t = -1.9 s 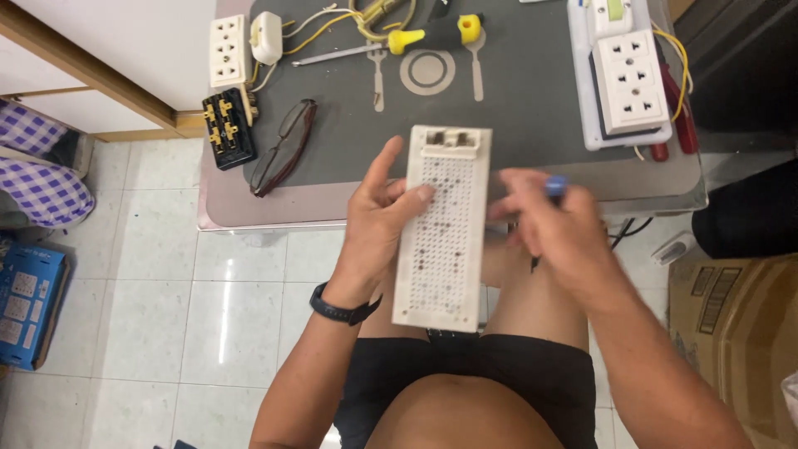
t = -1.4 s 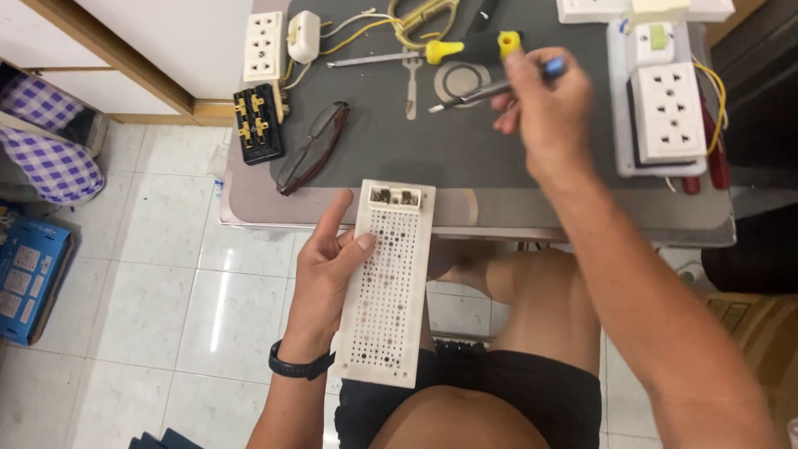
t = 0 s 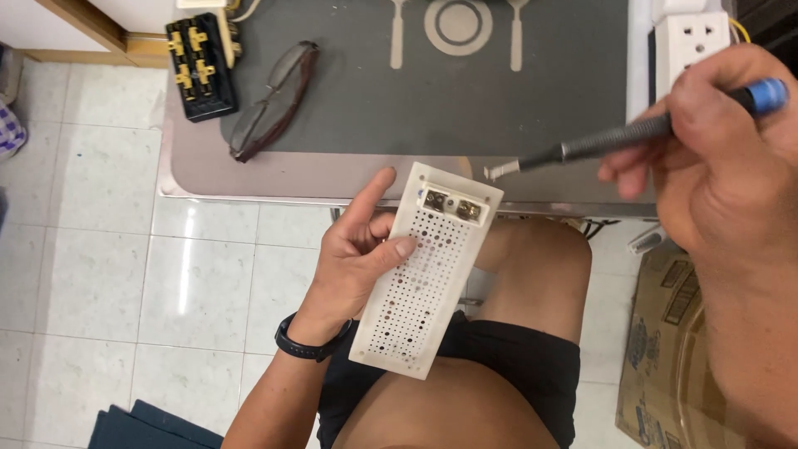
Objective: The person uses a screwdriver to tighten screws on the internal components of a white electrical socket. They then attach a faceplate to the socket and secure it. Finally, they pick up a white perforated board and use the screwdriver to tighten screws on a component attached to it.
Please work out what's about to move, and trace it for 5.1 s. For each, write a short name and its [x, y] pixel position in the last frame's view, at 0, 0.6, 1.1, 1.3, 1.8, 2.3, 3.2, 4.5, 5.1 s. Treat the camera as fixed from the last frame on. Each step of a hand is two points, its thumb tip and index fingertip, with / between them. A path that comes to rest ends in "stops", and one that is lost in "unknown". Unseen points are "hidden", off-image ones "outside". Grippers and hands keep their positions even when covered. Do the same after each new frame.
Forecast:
white perforated board with terminal block: [425, 269] [446, 282] [448, 284] [448, 285] [451, 288] [450, 288] [458, 292] [451, 290] [449, 287]
precision screwdriver with blue cap: [638, 133] [604, 203] [604, 214] [605, 228] [590, 261] [568, 269] [590, 252] [526, 243] [512, 241]
left hand: [408, 243]/[385, 170] [432, 254]/[411, 181] [435, 257]/[415, 183] [434, 256]/[413, 181] [434, 260]/[423, 194] [436, 257]/[435, 203] [440, 264]/[445, 211] [438, 261]/[439, 211] [435, 257]/[434, 207]
right hand: [677, 89]/[672, 105] [623, 178]/[632, 185] [613, 198]/[634, 199] [600, 223]/[631, 215] [568, 268]/[603, 270] [569, 280]/[583, 278] [578, 255]/[601, 243] [535, 250]/[549, 245] [536, 255]/[512, 219]

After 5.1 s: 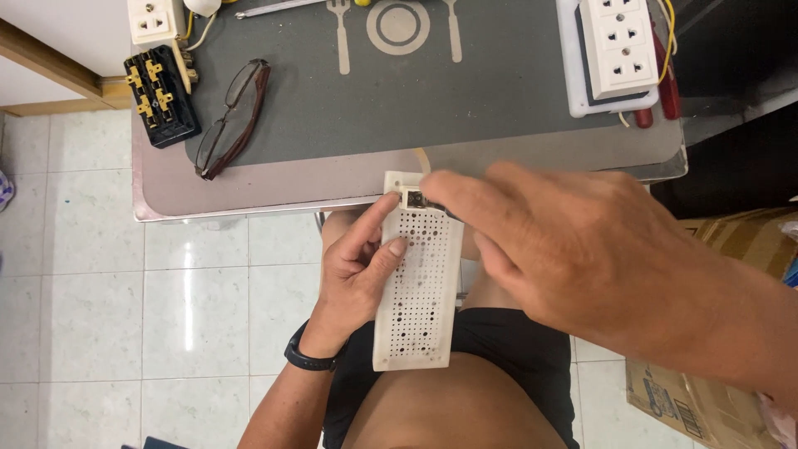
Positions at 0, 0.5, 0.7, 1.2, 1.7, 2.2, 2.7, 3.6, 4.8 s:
white perforated board with terminal block: [418, 272] [421, 267] [429, 252] [444, 146] [452, 139] [455, 143] [457, 142] stops
precision screwdriver with blue cap: [449, 212] [455, 199] [457, 176] [475, 7] outside [446, 27] [442, 36] [445, 43] [438, 45]
left hand: [400, 246]/[393, 198] [402, 238]/[382, 181] [405, 223]/[376, 160] [417, 100]/[382, 49] [428, 95]/[403, 30] [422, 71]/[426, 40] [427, 58]/[432, 37] [431, 57]/[430, 43] [430, 55]/[430, 48]
right hand: [476, 223]/[441, 190] [454, 209]/[435, 173] [465, 186]/[442, 153] [468, 18]/[528, 28] [458, 4]/outside [438, 1]/outside [450, 11]/[477, 4] [454, 31]/[480, 3] [445, 21]/[454, 11]

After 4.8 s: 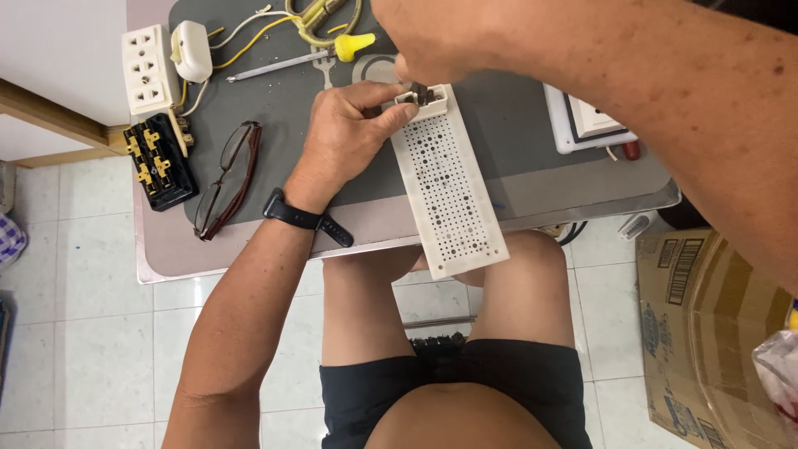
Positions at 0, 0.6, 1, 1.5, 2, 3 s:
precision screwdriver with blue cap: [421, 91] [426, 76] [425, 92] [426, 92] [431, 68] [422, 93]
right hand: [427, 69]/[435, 60] [429, 74]/[438, 53] [420, 80]/[435, 69] [415, 73]/[423, 60] [430, 73]/[456, 61] [410, 72]/[435, 65]

